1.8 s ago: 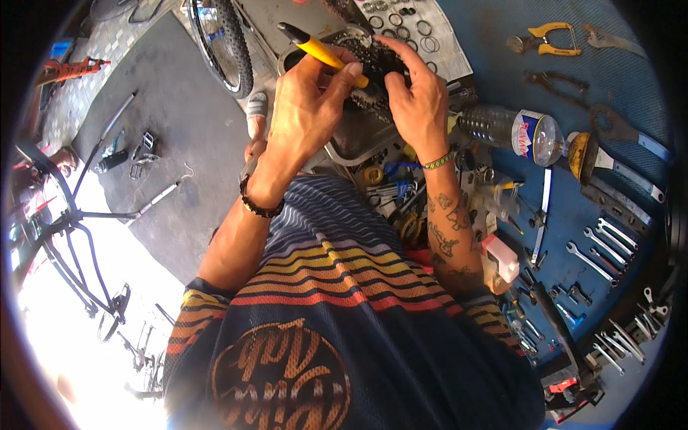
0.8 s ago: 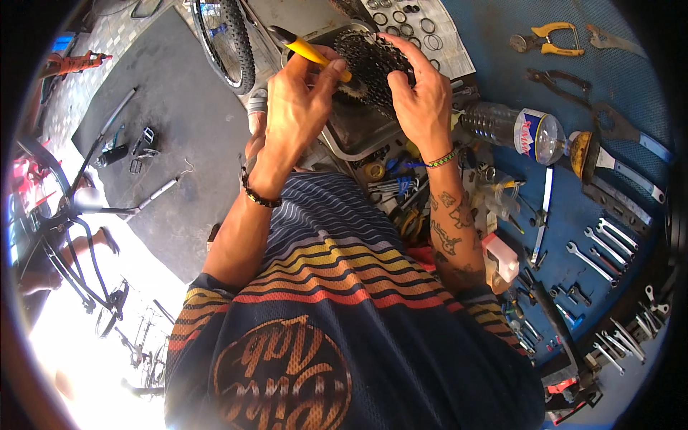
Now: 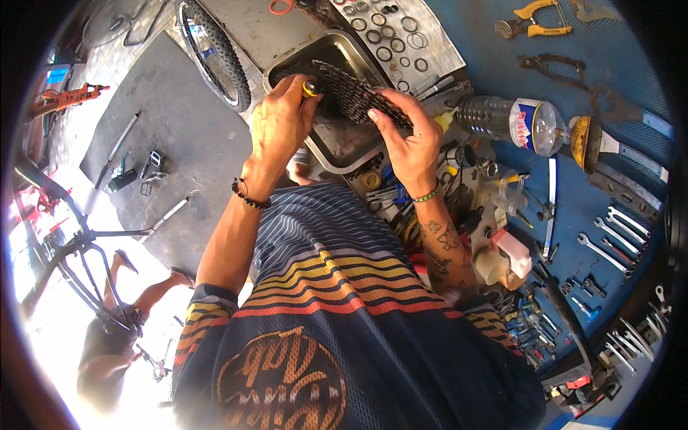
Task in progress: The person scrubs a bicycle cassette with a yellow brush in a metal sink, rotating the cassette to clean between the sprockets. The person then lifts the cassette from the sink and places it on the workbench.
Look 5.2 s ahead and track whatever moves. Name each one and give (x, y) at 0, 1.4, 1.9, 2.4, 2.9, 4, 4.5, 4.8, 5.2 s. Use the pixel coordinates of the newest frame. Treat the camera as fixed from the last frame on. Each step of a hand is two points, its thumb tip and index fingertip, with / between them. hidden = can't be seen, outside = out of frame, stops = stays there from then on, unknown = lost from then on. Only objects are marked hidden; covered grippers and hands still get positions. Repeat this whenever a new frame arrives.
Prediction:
yellow-handled brush: (311, 89) (281, 76) (302, 54) (325, 55) (348, 61) (331, 48) (317, 25) (320, 20) (309, 27)
bicycle cassette: (357, 97) (371, 76) (366, 70) (368, 68) (372, 75) (365, 76) (351, 68) (346, 68) (346, 71)
left hand: (317, 96)/(309, 83) (307, 74)/(303, 68) (334, 64)/(328, 54) (339, 57)/(333, 49) (356, 56)/(352, 47) (359, 46)/(354, 35) (327, 17)/(327, 12) (307, 9)/(304, 9) (308, 17)/(307, 15)
right hand: (374, 111)/(379, 91) (388, 73)/(397, 55) (381, 59)/(390, 38) (378, 47)/(382, 32) (406, 24)/(382, 33) (394, 7)/(353, 17) (375, 16)/(356, 30) (360, 40)/(364, 35) (361, 50)/(366, 40)

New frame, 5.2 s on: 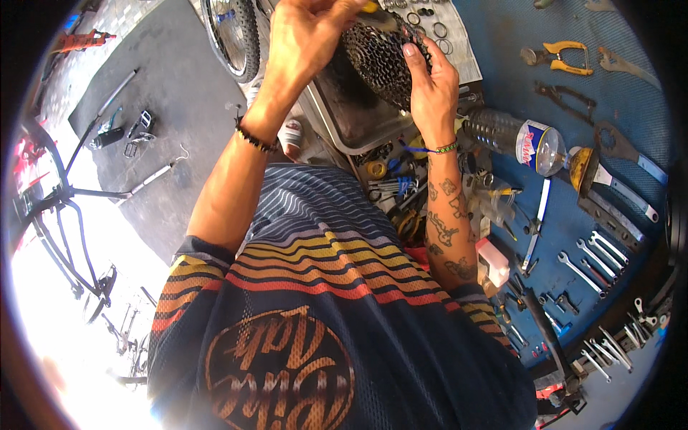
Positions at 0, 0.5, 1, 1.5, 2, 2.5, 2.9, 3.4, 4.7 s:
yellow-handled brush: (367, 8) (345, 6) (353, 16) (355, 30) (340, 27) (326, 33) (326, 36) (340, 45) (357, 30)
bicycle cassette: (384, 59) (386, 59) (384, 58) (384, 57) (381, 57) (378, 54) (382, 57) (403, 63) (401, 64)
left hand: outside (379, 15)/(373, 12) (365, 22)/(358, 24) (372, 29)/(369, 21) (369, 45)/(366, 35) (362, 54)/(359, 44) (352, 52)/(348, 43) (352, 58)/(347, 42) (387, 48)/(382, 40)
right hand: (406, 43)/(407, 35) (419, 45)/(411, 38) (411, 33)/(398, 38) (414, 34)/(402, 31) (402, 35)/(400, 32) (404, 37)/(403, 32) (411, 42)/(410, 36) (417, 51)/(427, 38) (425, 36)/(424, 31)

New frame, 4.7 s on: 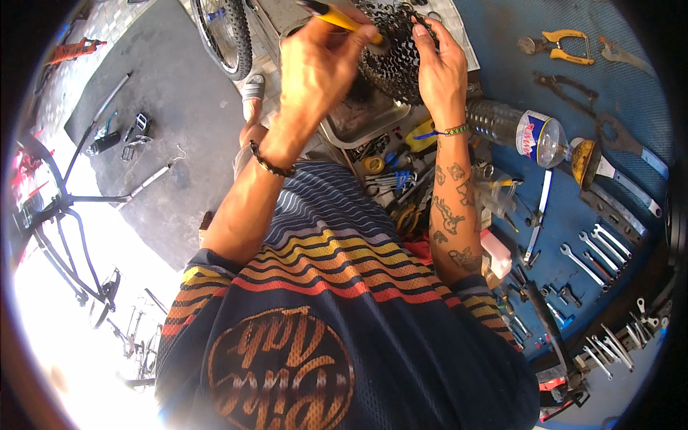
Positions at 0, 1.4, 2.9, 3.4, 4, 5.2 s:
yellow-handled brush: (345, 23) (386, 23) (368, 1) (353, 5) (379, 5) (345, 11)
left hand: (378, 40)/(373, 32) (401, 32)/(396, 22) outside outside outside (360, 7)/(355, 10)
right hand: (418, 26)/(417, 20) (454, 5)/(391, 2) (419, 28)/(411, 24) (424, 31)/(415, 27) (424, 30)/(415, 25) (409, 24)/(398, 11)

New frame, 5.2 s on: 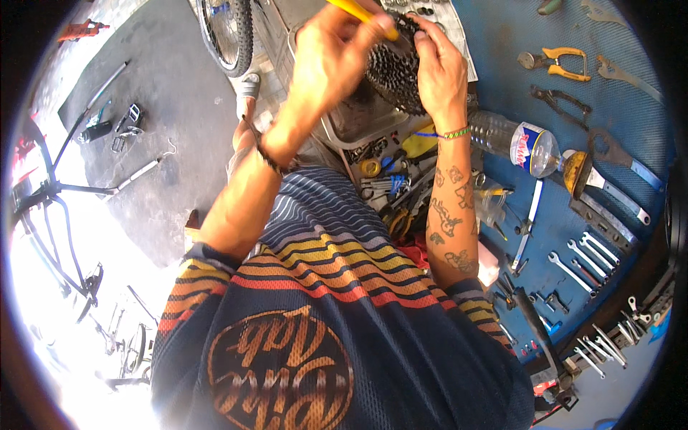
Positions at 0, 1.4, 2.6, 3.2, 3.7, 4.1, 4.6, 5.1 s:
yellow-handled brush: (360, 13) (365, 13) (369, 11) (376, 19) (378, 17) (362, 19) (338, 31) (355, 25)
left hand: (376, 10)/(369, 13) (378, 1)/(369, 2) (378, 11)/(369, 12) (386, 11)/(374, 12) (381, 16)/(373, 14) (366, 29)/(359, 27) (346, 44)/(337, 31) (381, 43)/(370, 34)
right hand: (419, 32)/(409, 18) (418, 17)/(407, 8) (415, 23)/(406, 16) (420, 18)/(409, 11) (418, 17)/(407, 9) (404, 15)/(407, 11) (402, 37)/(419, 28) (421, 44)/(426, 27)

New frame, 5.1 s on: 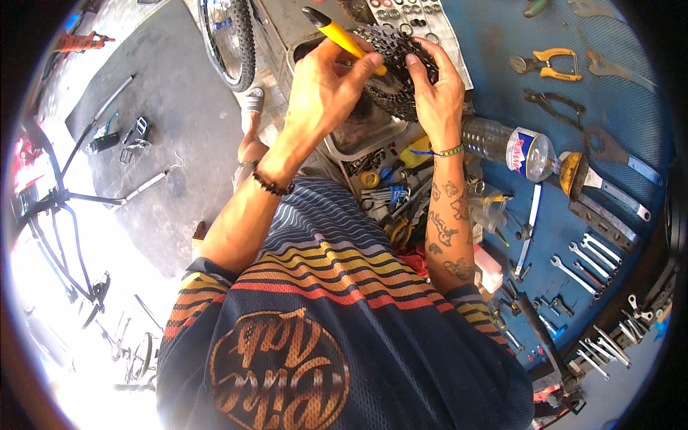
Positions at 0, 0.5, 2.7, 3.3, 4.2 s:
yellow-handled brush: (347, 42) (344, 37) (341, 23) (377, 21) (294, 17)
bicycle cassette: (396, 73) (389, 72) (381, 75) (390, 76) (392, 67)
left hand: (372, 59)/(363, 50) (378, 58)/(368, 51) (380, 38)/(369, 30) (404, 34)/(397, 27) (324, 21)/(316, 15)
right hand: (412, 57)/(417, 40) (406, 55)/(410, 38) (414, 47)/(401, 44) (446, 37)/(399, 34) (404, 63)/(417, 46)

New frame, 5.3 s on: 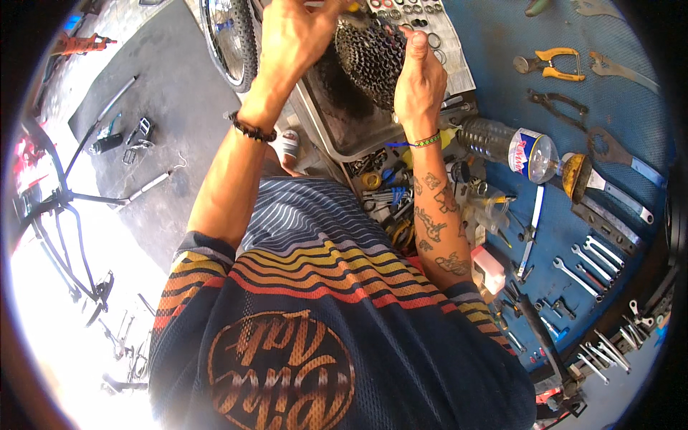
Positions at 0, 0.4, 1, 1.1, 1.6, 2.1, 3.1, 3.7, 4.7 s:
yellow-handled brush: (350, 8) (359, 18) (335, 12) (363, 28) (375, 41) (349, 22) (308, 38) (306, 14) (316, 66)
bicycle cassette: (374, 60) (378, 70) (373, 61) (381, 71) (384, 80) (376, 65) (378, 66) (385, 73) (397, 65)
left hand: outside (370, 13)/(367, 4) (364, 19)/(358, 16) (367, 31)/(362, 27) (374, 30)/(369, 30) (360, 24)/(353, 18) (339, 46)/(333, 42) (331, 12)/(325, 10) (328, 70)/(321, 58)
right hand: (417, 33)/(399, 37) (420, 30)/(398, 37) (410, 26)/(392, 30) (401, 27)/(391, 26) (404, 20)/(387, 29) (406, 20)/(388, 36) (411, 53)/(406, 47) (408, 69)/(411, 58) (423, 89)/(436, 76)

